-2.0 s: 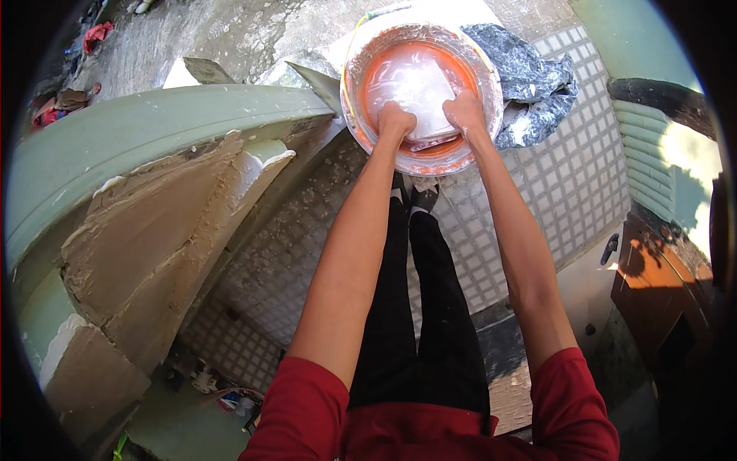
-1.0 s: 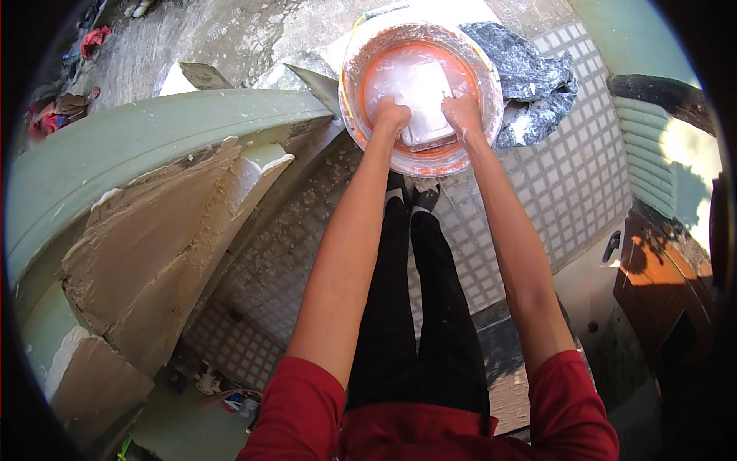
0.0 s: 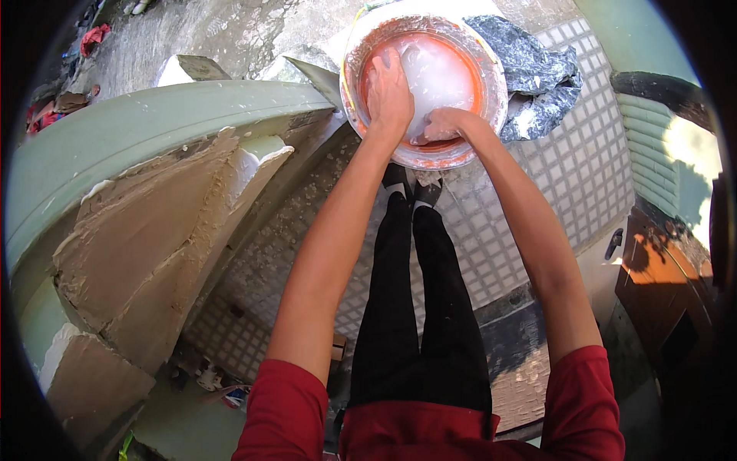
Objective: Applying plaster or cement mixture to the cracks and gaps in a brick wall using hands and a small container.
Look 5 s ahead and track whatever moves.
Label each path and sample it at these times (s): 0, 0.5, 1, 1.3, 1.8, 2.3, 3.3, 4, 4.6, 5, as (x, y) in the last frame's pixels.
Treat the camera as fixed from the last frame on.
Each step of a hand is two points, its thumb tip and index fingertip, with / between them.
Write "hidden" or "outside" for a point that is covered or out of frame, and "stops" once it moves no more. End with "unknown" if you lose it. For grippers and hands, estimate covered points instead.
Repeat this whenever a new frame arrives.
plaster-coated red flexible sheet: (424, 101) (423, 95) (424, 89) (439, 99) (435, 102) (431, 103) (435, 126) (438, 123) (433, 125) (432, 122)
left hand: (396, 86)/(389, 58) (391, 81)/(396, 68) (426, 112)/(423, 114) (425, 124)/(425, 117) (438, 111)/(424, 115) (453, 128)/(435, 130) (423, 103)/(407, 115) (422, 104)/(409, 104) (415, 111)/(417, 118) (416, 102)/(413, 112)
right hand: (423, 138)/(433, 129) (434, 146)/(429, 140) (466, 132)/(451, 118) (463, 114)/(460, 110) (449, 110)/(448, 112) (450, 108)/(449, 106) (441, 107)/(441, 106) (435, 112)/(432, 107) (435, 110)/(433, 112) (439, 102)/(440, 108)

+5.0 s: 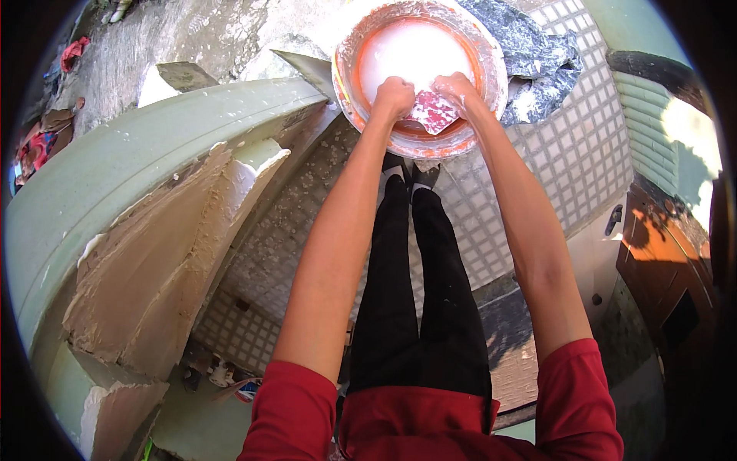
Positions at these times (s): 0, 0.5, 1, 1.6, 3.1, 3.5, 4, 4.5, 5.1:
left hand: (414, 87)/(411, 97) (422, 96)/(411, 82) (423, 93)/(421, 88) (419, 96)/(421, 89) (417, 88)/(408, 90) (404, 76)/(398, 84) (417, 88)/(412, 76) (416, 93)/(413, 91) (413, 84)/(413, 87)
right hand: (438, 87)/(439, 93) (445, 98)/(439, 95) (422, 89)/(427, 93) (419, 92)/(423, 99) (433, 90)/(428, 95) (435, 93)/(434, 96) (436, 98)/(434, 86) (444, 93)/(440, 87) (442, 93)/(440, 86)

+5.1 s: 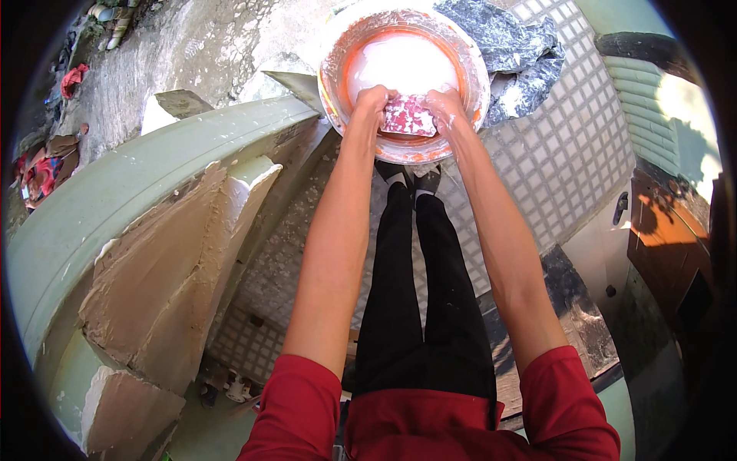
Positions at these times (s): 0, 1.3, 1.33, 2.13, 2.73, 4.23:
plaster-coated red flexible sheet: (408, 114) (408, 106) (411, 106) (401, 107) (399, 103) (393, 105)

